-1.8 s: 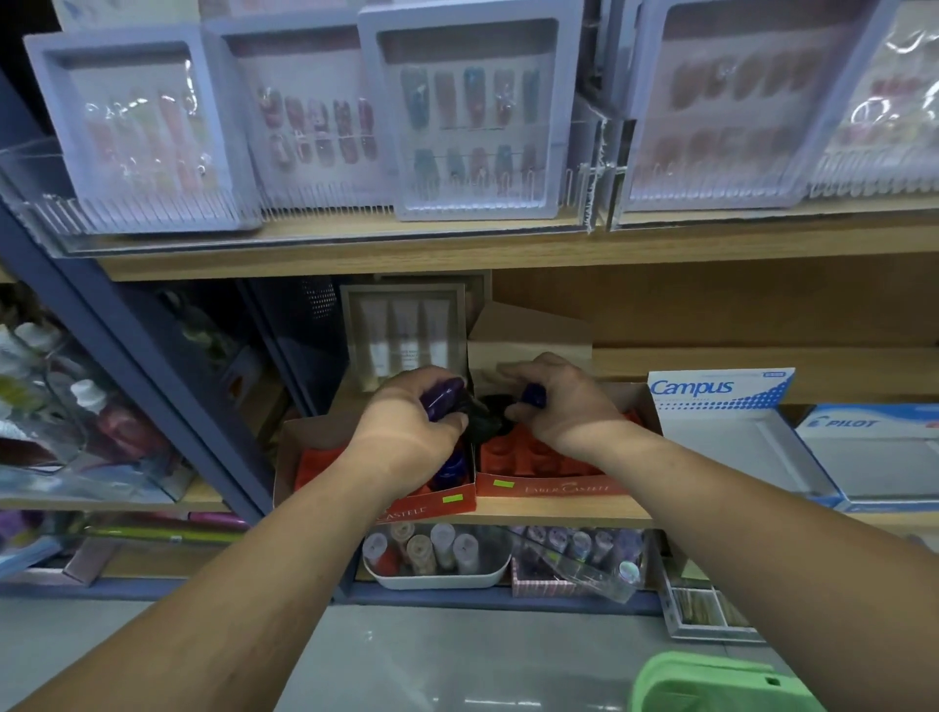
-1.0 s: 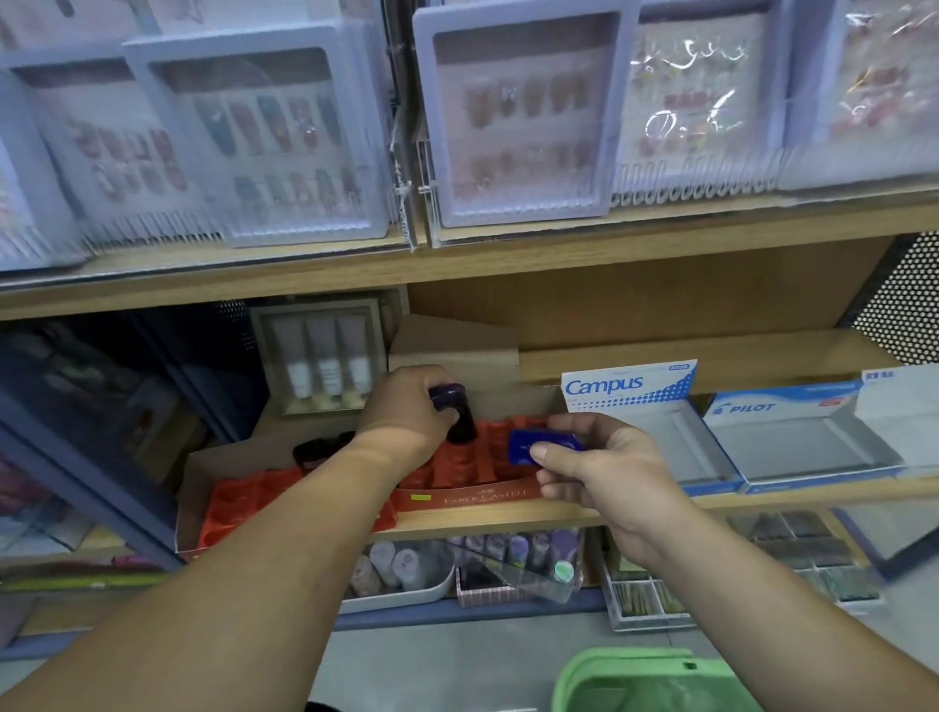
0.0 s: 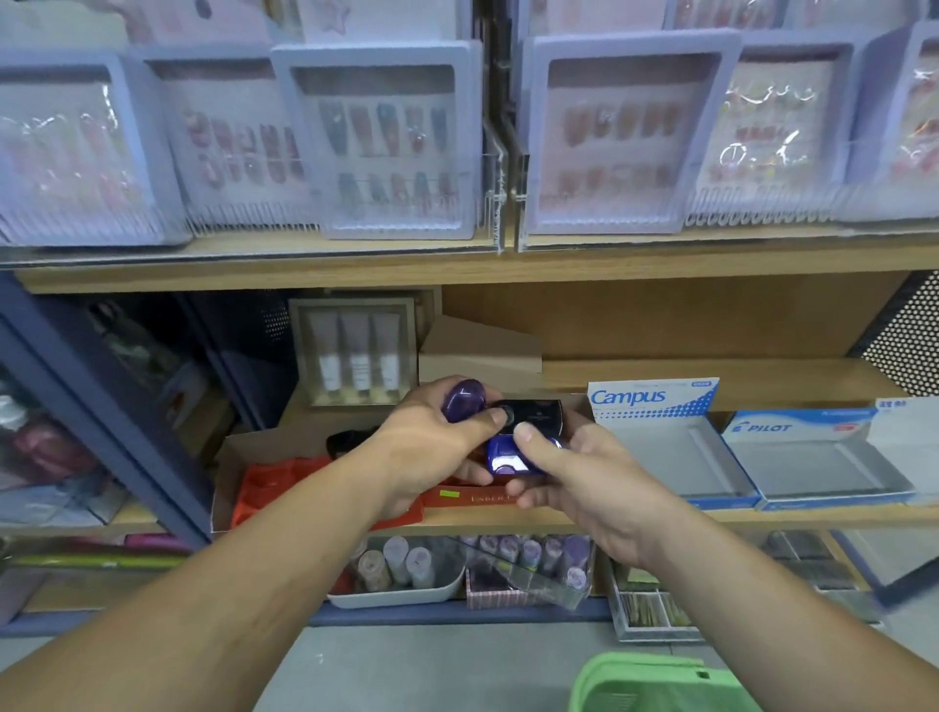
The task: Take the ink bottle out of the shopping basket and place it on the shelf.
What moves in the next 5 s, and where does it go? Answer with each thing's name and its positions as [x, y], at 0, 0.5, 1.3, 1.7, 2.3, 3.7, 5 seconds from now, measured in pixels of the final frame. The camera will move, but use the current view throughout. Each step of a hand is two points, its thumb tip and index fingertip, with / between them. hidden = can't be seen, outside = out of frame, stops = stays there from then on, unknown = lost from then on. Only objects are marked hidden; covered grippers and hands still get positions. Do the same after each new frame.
purple-blue oval ink bottle: [464, 399] [416, 406] [397, 396] [438, 394] [430, 432] [293, 466] [346, 490]
blue rectangular ink bottle: [509, 454] [473, 435] [444, 426] [494, 417] [524, 412] [524, 428] [524, 428]
black rectangular ink bottle: [531, 417] [545, 419] [481, 421] stops
left hand: [506, 412]/[504, 401] [452, 426]/[441, 393] [430, 418]/[423, 388] [470, 414]/[465, 393] [443, 453]/[439, 422] [302, 472]/[286, 446] outside/[676, 708]
right hand: [515, 430]/[514, 431] [537, 420]/[542, 414] [495, 434]/[477, 410] [491, 437]/[494, 409] [532, 420]/[536, 387] [379, 484]/[398, 432] outside/[691, 700]

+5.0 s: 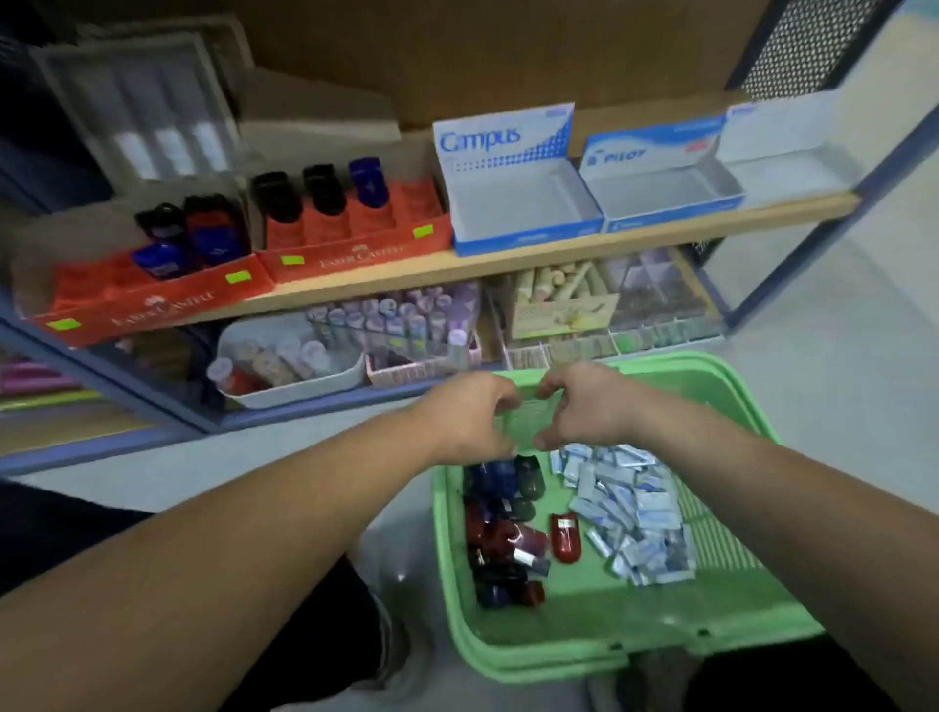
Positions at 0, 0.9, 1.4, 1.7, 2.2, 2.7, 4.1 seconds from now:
red oval ink bottle: [565, 536] [586, 490] [607, 487] [602, 487] [581, 421] [422, 305] [70, 186]
black oval ink bottle: [528, 476] [548, 472] [550, 493] [554, 488] [551, 403] [336, 288] outside
dark gray oval ink bottle: [516, 508] [527, 508] [531, 507] [535, 499] [536, 449] [350, 369] hidden
left hand: [521, 447]/[519, 399] [534, 500]/[541, 489] [525, 529]/[540, 477] [529, 503]/[529, 491] [552, 439]/[546, 422] [403, 330]/[380, 324] [76, 221]/[94, 195]
right hand: [532, 445]/[535, 394] [580, 516]/[582, 507] [580, 519]/[590, 504] [575, 507]/[582, 499] [560, 442]/[540, 421] [368, 313]/[394, 320] [167, 232]/[189, 189]

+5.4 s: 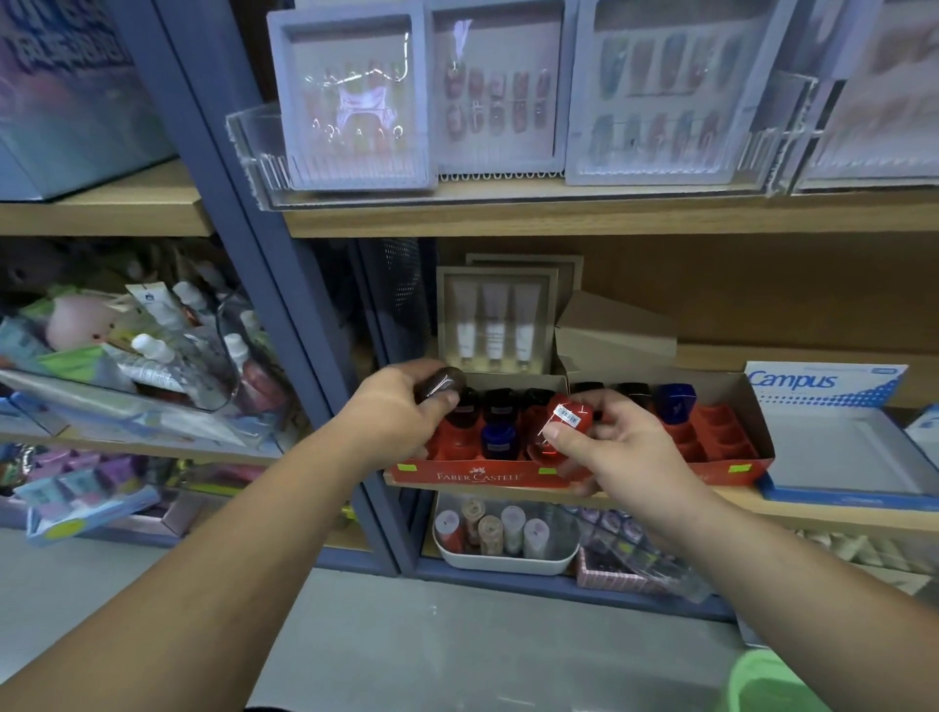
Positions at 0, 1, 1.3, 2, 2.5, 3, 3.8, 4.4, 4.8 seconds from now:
red oval ink bottle: [562, 427] [553, 436] [563, 429] [557, 422] [490, 389] [504, 417] stops
left hand: [454, 390]/[452, 373] [427, 398]/[434, 379] [424, 391]/[420, 391] [529, 373]/[533, 372] [493, 397]/[496, 380] [505, 421]/[501, 416] outside outside outside
right hand: [547, 427]/[562, 403] [543, 441]/[564, 415] [553, 439]/[574, 413] [551, 423]/[565, 398] [578, 434]/[582, 427] [578, 444]/[580, 434] outside outside outside

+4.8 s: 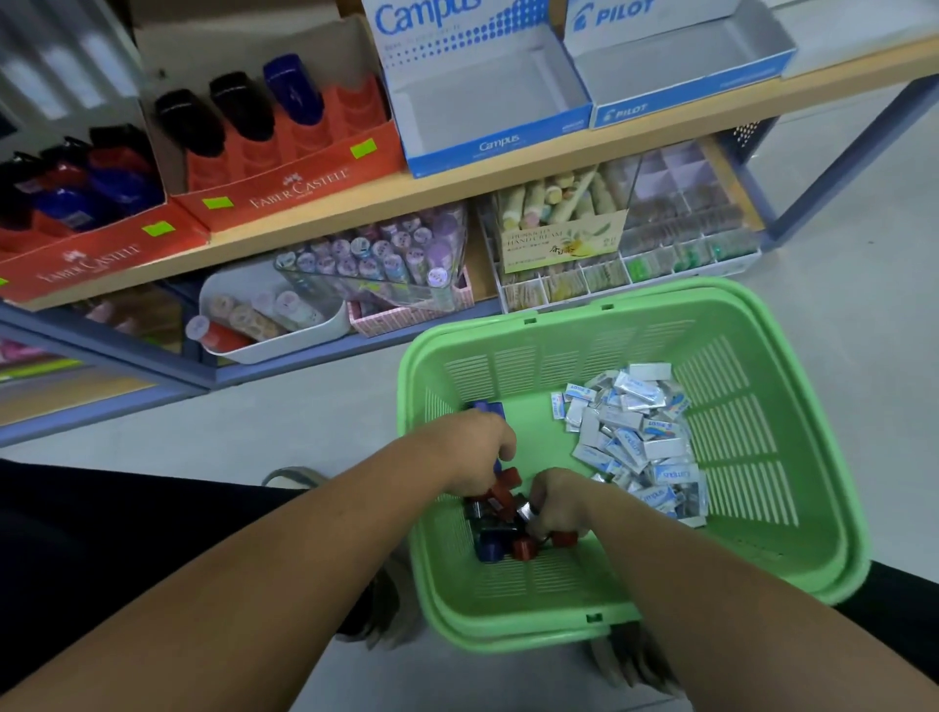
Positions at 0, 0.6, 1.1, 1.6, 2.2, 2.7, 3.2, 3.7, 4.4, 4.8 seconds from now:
blue rectangular ink bottle: [293, 88] [293, 88] [293, 88] [293, 88] [293, 88] [293, 88] [293, 88] [293, 88] [293, 81] [180, 140]
red rectangular ink bottle: [503, 489] [511, 486] [519, 463] [488, 359] [271, 138] [209, 96] [116, 88] [193, 143] hidden hidden
black rectangular ink bottle: [525, 511] [537, 504] [566, 472] [508, 347] [280, 70] [276, 83] [212, 103] [233, 91] [288, 72] [244, 93]
red rectangular ink bottle: [563, 537] [572, 530] [590, 496] [559, 361] [369, 155] [349, 156] [289, 171] [308, 158] [351, 149] [309, 166]
left hand: [485, 471]/[508, 453] [487, 496]/[509, 478] [517, 465]/[508, 458] [492, 364]/[486, 365] [257, 153]/[239, 127] [198, 120]/[186, 93] [129, 127]/[92, 24] [181, 140]/[168, 102] [277, 68]/[279, 53] [160, 120]/[163, 94]
right hand: [535, 535]/[539, 517] [551, 510]/[531, 490] [571, 479]/[566, 469] [515, 354]/[503, 341] [324, 98]/[336, 81] [308, 105]/[326, 99] [253, 119]/[272, 115] [266, 110]/[291, 101] [314, 89]/[323, 76] [271, 106]/[293, 92]

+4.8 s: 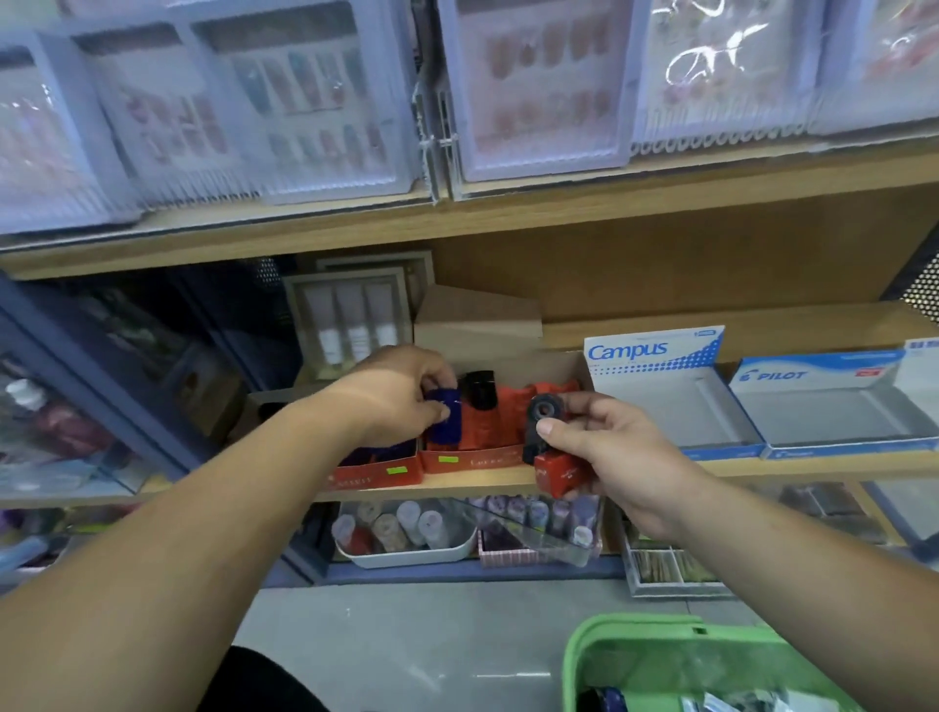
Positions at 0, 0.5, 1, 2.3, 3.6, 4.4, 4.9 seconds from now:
black rectangular ink bottle: [541, 426] [531, 434] [526, 413] [517, 379] hidden [520, 382] [520, 382]
red rectangular ink bottle: [560, 471] [553, 481] [544, 459] [593, 402] [484, 405] stops
left hand: [447, 408]/[456, 394] [439, 421]/[443, 405] [505, 429]/[521, 391] [510, 378]/[520, 353] [418, 403]/[426, 375] [619, 610]/[616, 599] outside
right hand: [539, 423]/[545, 406] [529, 437]/[535, 423] [520, 417]/[529, 403] [584, 410]/[594, 394] [495, 410]/[491, 396] [685, 707]/[689, 685] outside

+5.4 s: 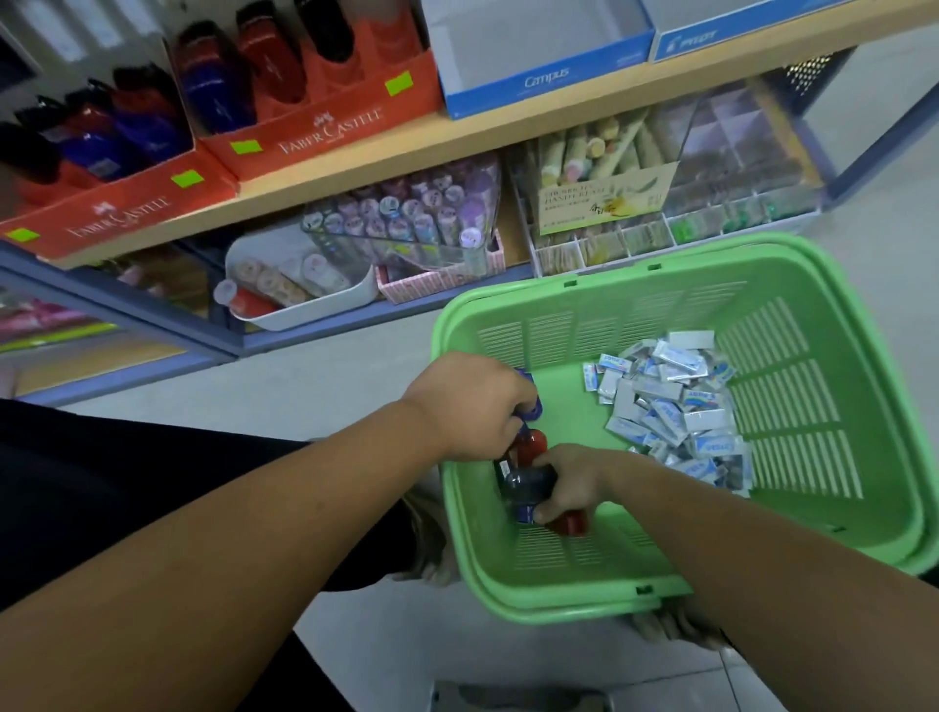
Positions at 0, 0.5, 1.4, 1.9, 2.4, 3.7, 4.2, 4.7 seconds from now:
black oval ink bottle: [530, 483] [563, 385] [136, 119] [150, 104] [75, 79] hidden [8, 172] [8, 172]
red rectangular ink bottle: [569, 520] [605, 426] [312, 65] [362, 48] [333, 39] stops
left hand: [516, 414]/[515, 408] [569, 411]/[553, 397] [216, 172]/[191, 146] [222, 140]/[194, 97] [147, 102]/[99, 59] [108, 157]/[85, 85] [493, 381]/[500, 328] [487, 415]/[491, 395]
right hand: [543, 523]/[534, 497] [566, 438]/[558, 417] [257, 50]/[286, 14] [354, 28]/outside [274, 6]/outside [230, 235]/[218, 198] [533, 432]/[539, 397] [542, 519]/[515, 442]

